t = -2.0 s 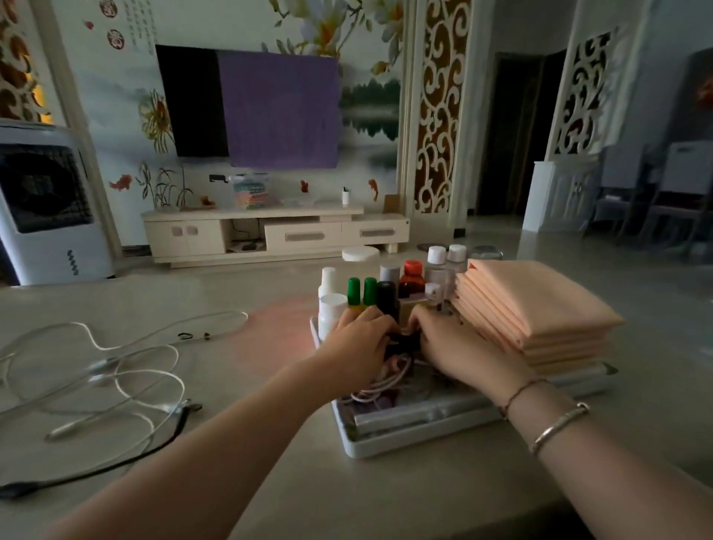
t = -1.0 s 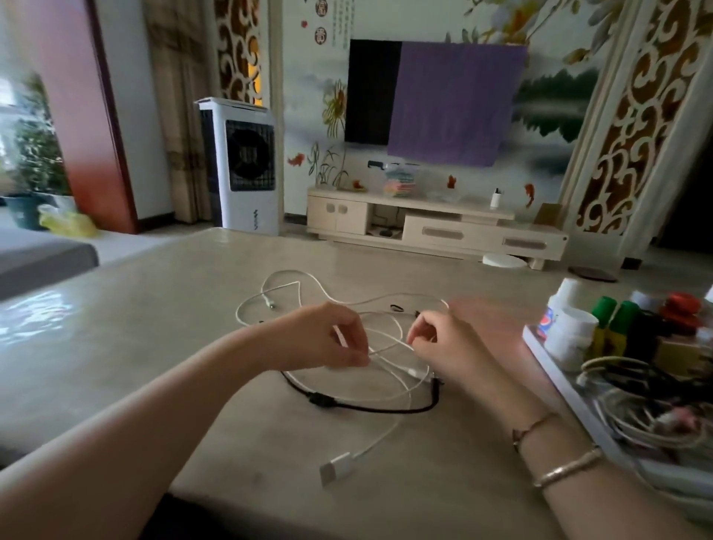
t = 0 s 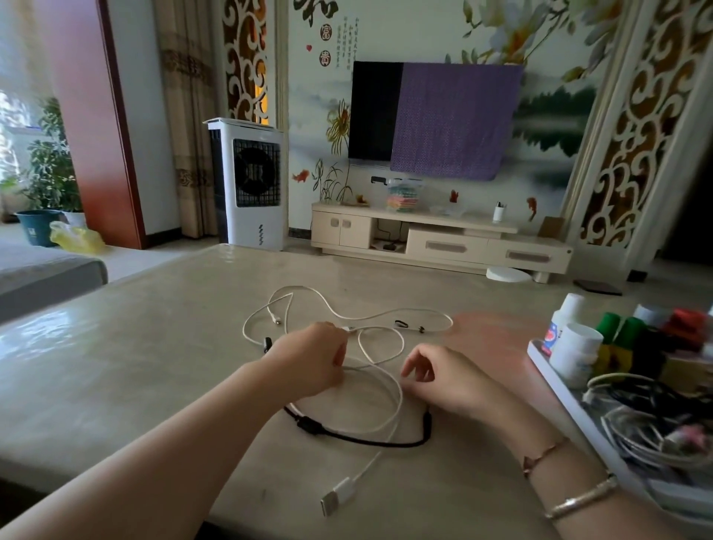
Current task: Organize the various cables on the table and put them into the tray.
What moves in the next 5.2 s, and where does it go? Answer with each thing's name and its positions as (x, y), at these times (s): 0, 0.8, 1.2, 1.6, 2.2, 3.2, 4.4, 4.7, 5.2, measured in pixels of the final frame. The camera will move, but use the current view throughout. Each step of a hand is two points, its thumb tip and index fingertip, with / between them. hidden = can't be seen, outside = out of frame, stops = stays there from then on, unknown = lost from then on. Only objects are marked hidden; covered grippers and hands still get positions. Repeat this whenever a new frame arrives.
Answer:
white USB cable: (373, 328) (386, 303) (391, 314) (376, 355) (393, 378) (381, 313) (335, 320) (378, 341) (383, 321)
black elastic tie: (421, 330) (421, 330) (421, 330) (441, 353) (421, 337) hidden hidden hidden hidden
left hand: (338, 366)/(340, 360) (395, 319)/(393, 278) (405, 303)/(407, 306) (360, 290)/(367, 268) (383, 313)/(400, 329) (390, 295)/(392, 320) (349, 292)/(353, 296) (383, 329)/(392, 345) (408, 304)/(400, 340)
right hand: (397, 380)/(401, 374) (431, 297)/(435, 297) (469, 278)/(428, 284) (433, 360)/(417, 362) (427, 327)/(426, 324) (440, 292)/(445, 316) (419, 336)/(413, 338) (407, 336)/(409, 311) (457, 309)/(448, 320)

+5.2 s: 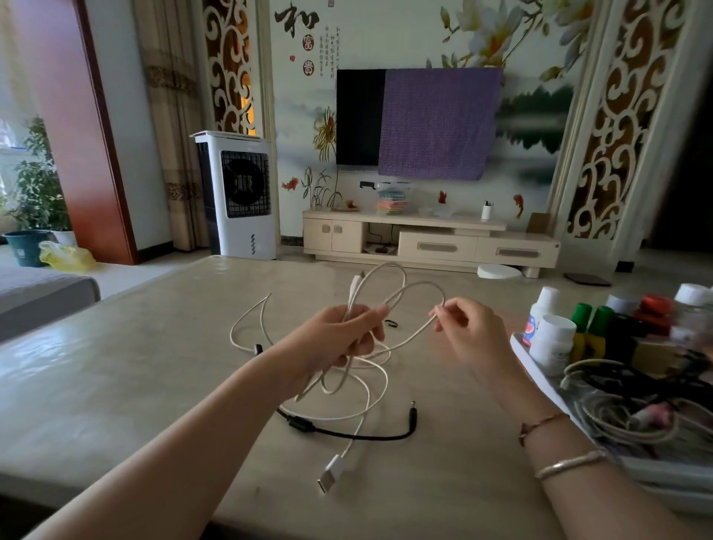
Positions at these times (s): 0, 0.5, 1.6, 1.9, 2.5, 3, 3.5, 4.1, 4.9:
white USB cable: (370, 323) (369, 333) (362, 336) (370, 338) (371, 337) (369, 335) (367, 342) (366, 335) (358, 325)
black elastic tie: hidden hidden (359, 326) (368, 328) (370, 333) (367, 330) (369, 331) (373, 332) (396, 301)
left hand: (388, 305)/(382, 339) (386, 322)/(398, 324) (369, 291)/(378, 328) (372, 304)/(390, 334) (372, 307)/(382, 329) (370, 301)/(390, 327) (378, 310)/(377, 323) (379, 301)/(382, 324) (370, 288)/(365, 327)
right hand: (437, 307)/(430, 318) (425, 285)/(420, 302) (361, 337)/(363, 326) (369, 335)/(375, 327) (385, 325)/(399, 329) (360, 336)/(367, 327) (371, 340)/(378, 340) (379, 332)/(380, 338) (417, 306)/(404, 291)

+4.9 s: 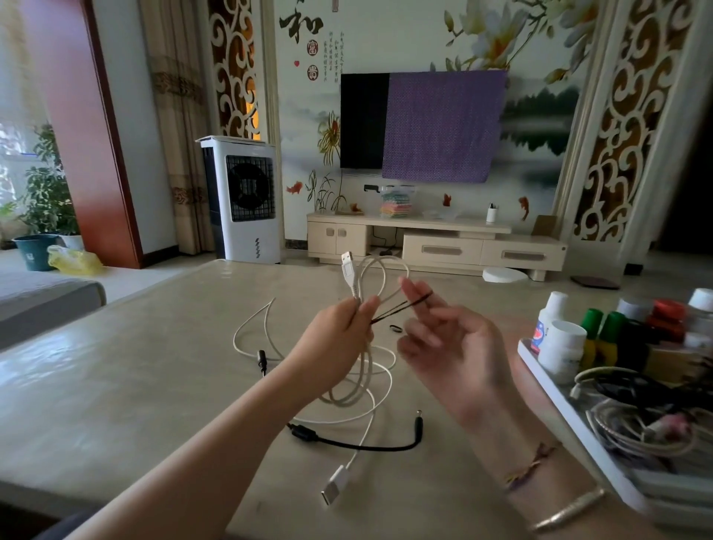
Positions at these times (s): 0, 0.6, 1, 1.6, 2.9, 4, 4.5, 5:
white USB cable: (362, 332) (386, 338) (380, 356) (390, 350) (618, 395) (649, 402) stops
short white charging cable: (373, 410) (373, 410) (373, 410) (373, 410) (373, 410) (373, 410) (373, 410) (328, 388)
black elastic tie: (401, 307) (424, 310) (385, 351) (392, 349) hidden hidden hidden hidden
left hand: (374, 294)/(370, 333) (406, 341)/(387, 362) (392, 364)/(350, 373) (400, 347)/(410, 347) outside (497, 340)/(514, 341) (311, 344)/(321, 333) (313, 350)/(314, 352)
right hand: (423, 313)/(409, 298) (446, 276)/(407, 299) (377, 332)/(379, 335) (421, 320)/(420, 323) outside (583, 347)/(569, 331) (377, 342)/(369, 337) (383, 352)/(373, 352)

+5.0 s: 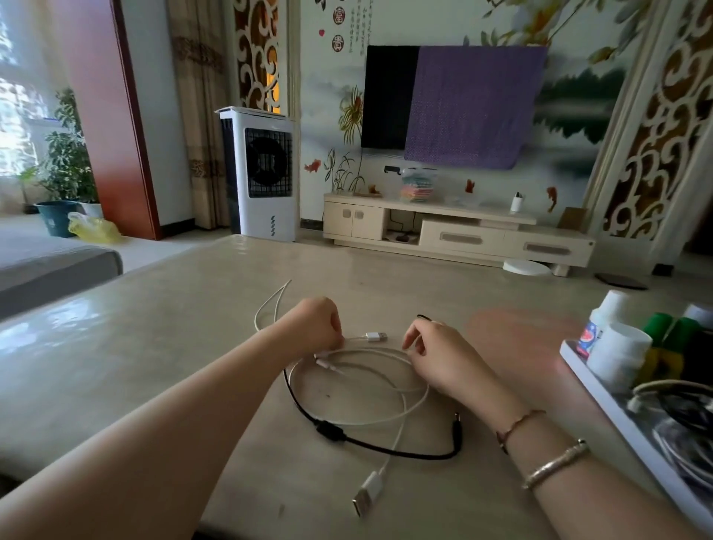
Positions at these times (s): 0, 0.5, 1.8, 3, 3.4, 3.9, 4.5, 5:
short white charging cable: (362, 384) (336, 371) (380, 327) (357, 329) (363, 390) (339, 326) (422, 303) (423, 323)
left hand: (337, 336)/(338, 338) (371, 274)/(372, 273) (283, 252)/(286, 247) (303, 283)/(307, 275) (384, 339)/(391, 335) (359, 287)/(364, 300) (397, 278)/(409, 297) (425, 295)/(434, 312)
right hand: (413, 344)/(402, 343) (448, 321)/(441, 323) (448, 296)/(432, 302) (411, 339)/(416, 341) (382, 374)/(430, 353) (440, 317)/(447, 322) (477, 264)/(468, 280) (444, 288)/(441, 297)

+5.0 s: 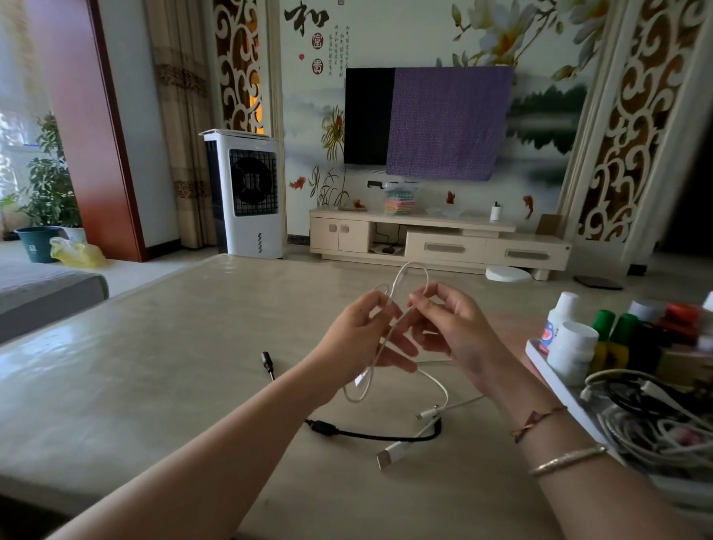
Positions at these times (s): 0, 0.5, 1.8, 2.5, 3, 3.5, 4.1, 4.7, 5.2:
short white charging cable: (387, 328) (514, 337) (628, 374) (677, 389) stops
short black adapter cable: (323, 428) (323, 428) (323, 428) (323, 428) (349, 407) (346, 344) (380, 264) (676, 402) (649, 434)
left hand: (393, 304)/(402, 319) (515, 339)/(517, 353) (568, 325)/(605, 335) (285, 347)/(270, 339) (297, 339)/(288, 347) (368, 332)/(359, 334) (421, 255)/(405, 264) (670, 390)/(691, 389) (632, 408)/(622, 431)
right hand: (410, 296)/(409, 305) (545, 327)/(534, 325) (684, 344)/(655, 343) (333, 375)/(337, 377) (350, 415)/(356, 408) (355, 342)/(374, 345) (489, 303)/(482, 315) outside outside

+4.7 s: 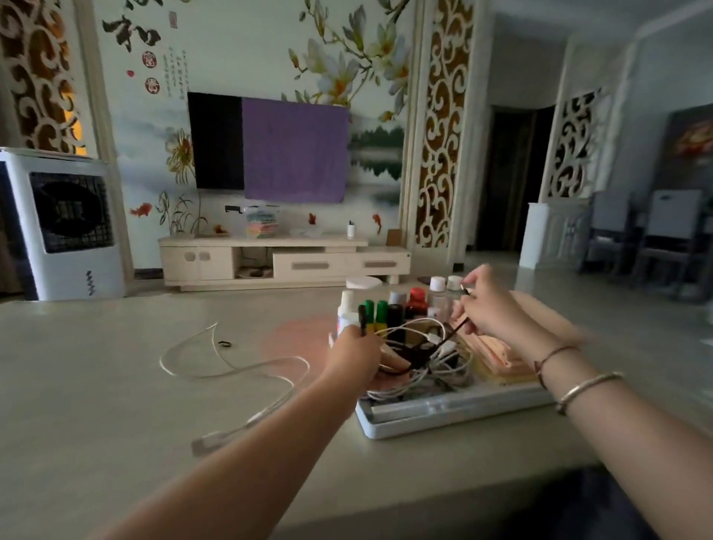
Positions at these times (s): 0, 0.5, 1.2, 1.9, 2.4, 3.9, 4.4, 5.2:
short black adapter cable: (418, 356) (413, 381) (410, 383) (401, 375) stops
long white USB cable: (245, 370) (245, 370) (245, 370) (245, 370) (216, 370) (195, 363) (191, 387) (195, 386)
left hand: (379, 346)/(387, 343) (368, 365)/(367, 384) (350, 351)/(347, 369) (237, 395)/(222, 399) (207, 417)/(203, 409) (185, 322)/(201, 329) (181, 355)/(189, 376) (181, 390)/(206, 382)
right hand: (464, 297)/(461, 282) (465, 335)/(455, 335) (459, 331)/(449, 324) (263, 356)/(241, 370) (259, 368)/(242, 382) (207, 368)/(214, 351) (201, 389)/(196, 377) (225, 375)/(227, 374)

